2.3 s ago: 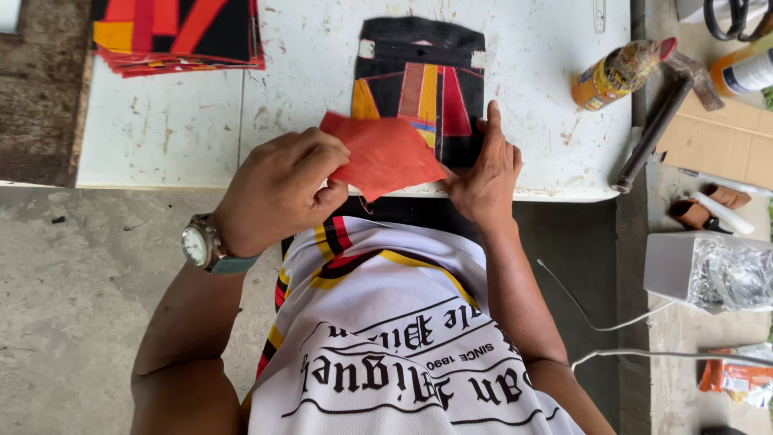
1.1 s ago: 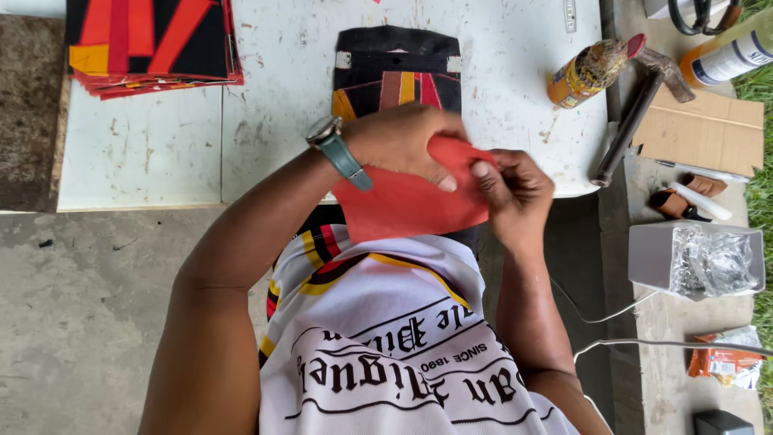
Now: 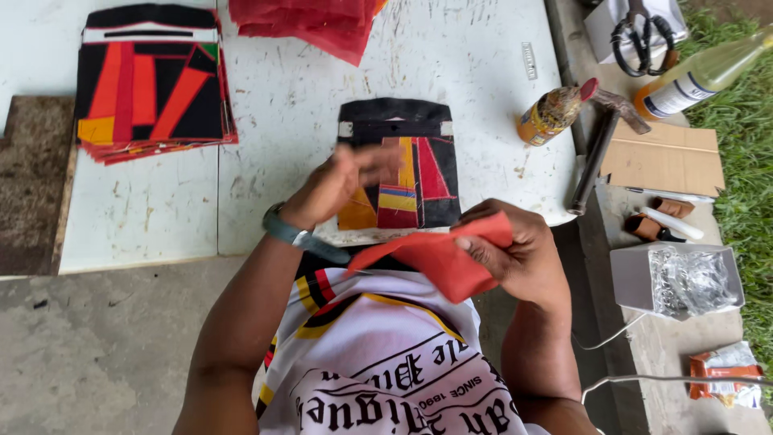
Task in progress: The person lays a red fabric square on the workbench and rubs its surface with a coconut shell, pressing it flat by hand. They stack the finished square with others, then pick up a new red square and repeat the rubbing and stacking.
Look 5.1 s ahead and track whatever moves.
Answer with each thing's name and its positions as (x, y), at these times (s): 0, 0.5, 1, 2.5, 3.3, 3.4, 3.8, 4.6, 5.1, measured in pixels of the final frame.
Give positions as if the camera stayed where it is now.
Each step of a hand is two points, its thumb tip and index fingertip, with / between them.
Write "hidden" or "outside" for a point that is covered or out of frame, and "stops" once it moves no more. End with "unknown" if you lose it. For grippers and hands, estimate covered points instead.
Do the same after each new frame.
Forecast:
red fabric square: (444, 256) (427, 221) (405, 197) (397, 177) (401, 183) (401, 183) (401, 180) (402, 179) (391, 182)
left hand: (352, 162)/(401, 156) (381, 213)/(378, 164) (356, 144)/(351, 140) (349, 123)/(336, 114) (350, 133)/(339, 121) (350, 131)/(338, 121) (350, 128)/(339, 121) (347, 129)/(323, 126) (386, 136)/(382, 112)
right hand: (459, 240)/(461, 232) (460, 199)/(458, 189) (446, 146)/(450, 149) (438, 119)/(449, 125) (441, 128)/(451, 128) (442, 128)/(451, 129) (441, 126)/(450, 128) (442, 124)/(471, 111) (385, 143)/(390, 113)

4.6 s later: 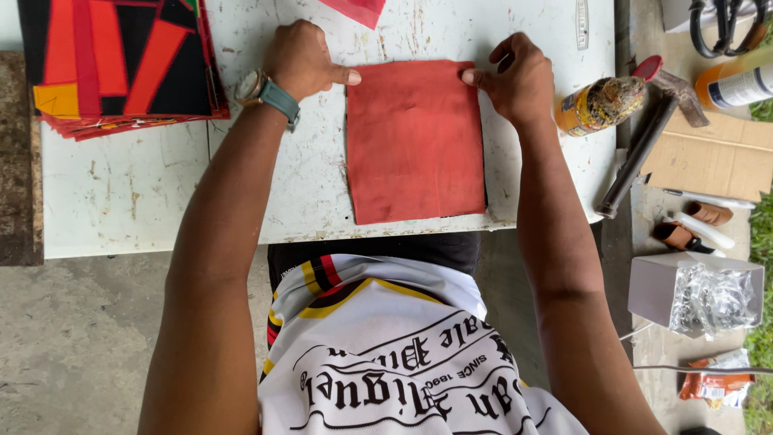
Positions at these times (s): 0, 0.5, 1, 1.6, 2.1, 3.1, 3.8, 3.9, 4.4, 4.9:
red fabric square: (414, 141) (403, 147) (398, 144) (406, 140) (397, 129) (411, 111) (413, 103) (417, 103) (397, 125) (403, 126)
left hand: (354, 78)/(325, 73) (400, 92)/(396, 60) (383, 94)/(388, 58) (362, 96)/(351, 68) (362, 94)/(336, 44) (392, 148)/(397, 135) (408, 198)/(430, 176) (379, 159)/(386, 142) (349, 169)/(342, 154) (349, 177)/(336, 155)
right hand: (465, 77)/(500, 63) (399, 103)/(407, 63) (395, 100)/(403, 55) (448, 106)/(448, 62) (460, 94)/(459, 61) (462, 190)/(481, 171) (493, 142)/(486, 139) (486, 153)/(478, 145) (458, 176)/(458, 171) (458, 185)/(472, 173)

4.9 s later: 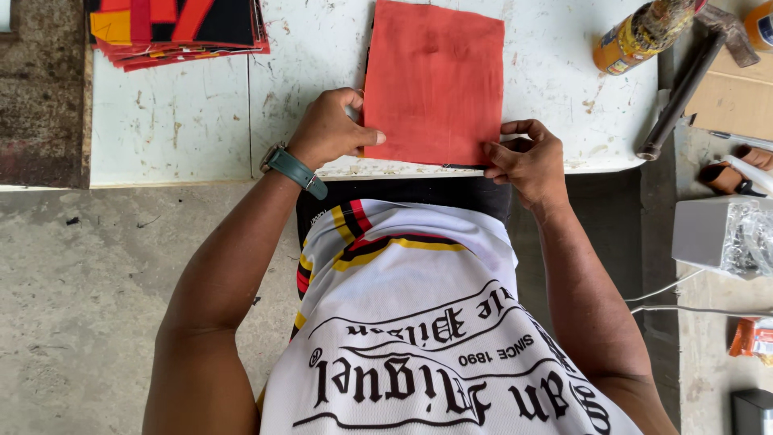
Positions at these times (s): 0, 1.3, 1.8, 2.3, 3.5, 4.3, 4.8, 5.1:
left hand: (379, 136)/(366, 116) (378, 123)/(365, 111) (387, 115)/(375, 112) (389, 116)/(377, 111) (381, 133)/(367, 117) (379, 141)/(362, 122) stops
right hand: (487, 146)/(501, 135) (492, 137)/(496, 121) (520, 113)/(516, 105) (490, 142)/(504, 132) (486, 140)/(503, 131) (487, 147)/(507, 135) stops

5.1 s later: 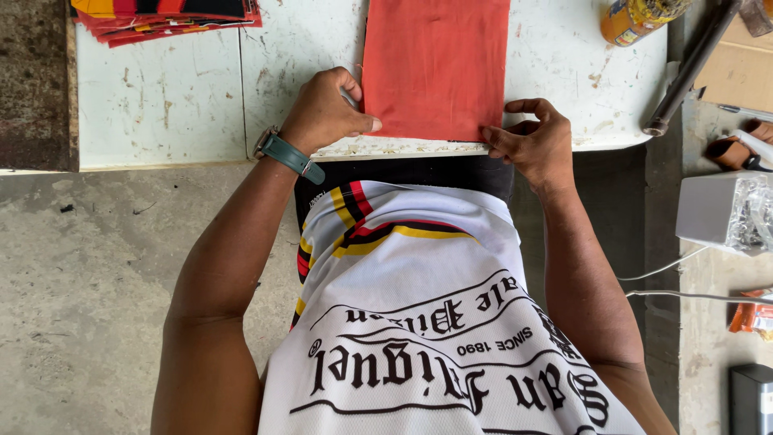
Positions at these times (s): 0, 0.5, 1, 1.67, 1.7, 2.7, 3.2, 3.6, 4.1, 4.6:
red fabric square: (435, 65) (435, 68) (433, 60) (432, 64) (432, 65) (426, 53) (422, 69) (427, 77) (426, 76) (419, 65)
left hand: (376, 123)/(357, 101) (378, 127)/(354, 101) (378, 144)/(389, 122) (384, 148)/(385, 116) (378, 147)/(377, 116) (410, 165)/(392, 117) (403, 140)/(412, 117) (411, 149)/(402, 114) (392, 176)/(366, 127) (391, 73)/(391, 41)
right hand: (486, 129)/(509, 113) (484, 134)/(517, 106) (477, 150)/(465, 126) (488, 170)/(471, 119) (493, 169)/(478, 117) (441, 123)/(441, 93) (401, 57)/(396, 12) (379, 72)/(364, 41) (355, 90)/(359, 33) (402, 68)/(409, 24)

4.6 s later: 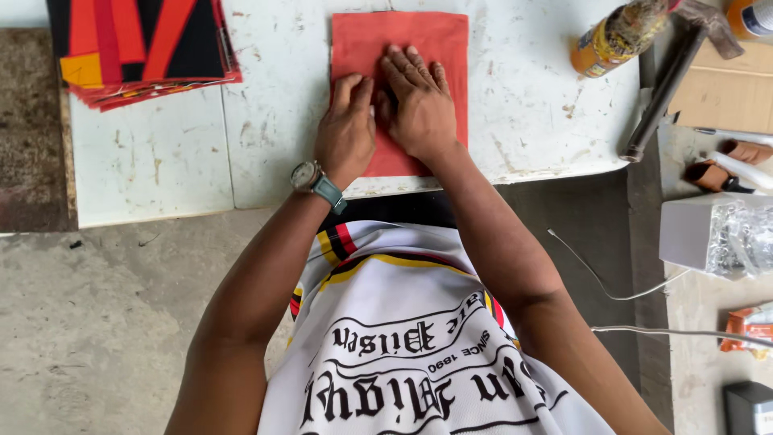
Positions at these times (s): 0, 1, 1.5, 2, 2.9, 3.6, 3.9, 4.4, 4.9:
red fabric square: (400, 94) (411, 95) (410, 83) (420, 92) (409, 88) (418, 88) (425, 98) (427, 89) (426, 98)
glue-crusted yellow bottle: (617, 39) (617, 39) (617, 39) (617, 39) (617, 39) (619, 38) (502, 134) (506, 134) outside
left hand: (372, 104)/(370, 74) (407, 51)/(409, 10) (398, 86)/(369, 28) (403, 164)/(386, 81) (474, 56)/(466, 29) (487, 95)/outside (438, 151)/(426, 55) (451, 140)/(434, 49) (446, 145)/(424, 54)
right hand: (384, 97)/(388, 55) (401, 75)/(416, 24) (415, 48)/outside (428, 82)/(464, 35) (454, 167)/(468, 120) (567, 55)/(632, 18) (471, 159)/(518, 111) (483, 160)/(522, 110) (464, 1)/outside

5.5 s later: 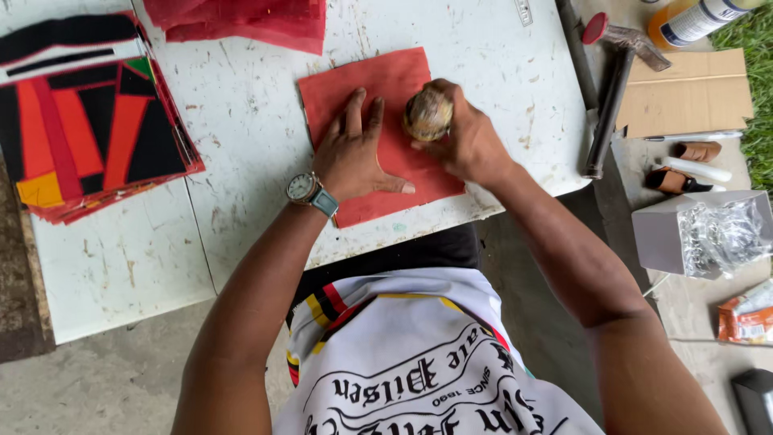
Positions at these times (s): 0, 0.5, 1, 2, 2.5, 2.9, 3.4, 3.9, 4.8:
glue-crusted yellow bottle: (429, 114) (447, 154) (494, 153) (425, 48) (399, 38) (412, 31) (426, 49) (436, 64) (457, 139)
left hand: (409, 194)/(374, 97) (406, 176)/(369, 86) (407, 173)/(368, 82) (419, 185)/(369, 98) (423, 185)/(373, 101) (423, 184)/(372, 98) (422, 183)/(369, 98) (422, 175)/(368, 89) (418, 170)/(367, 86)
right hand: (421, 126)/(443, 71) (438, 168)/(457, 118) (458, 175)/(500, 127) (400, 75)/(430, 21) (386, 63)/outside (385, 47)/(405, 5) (411, 67)/(439, 10) (418, 90)/(441, 49) (443, 149)/(470, 99)

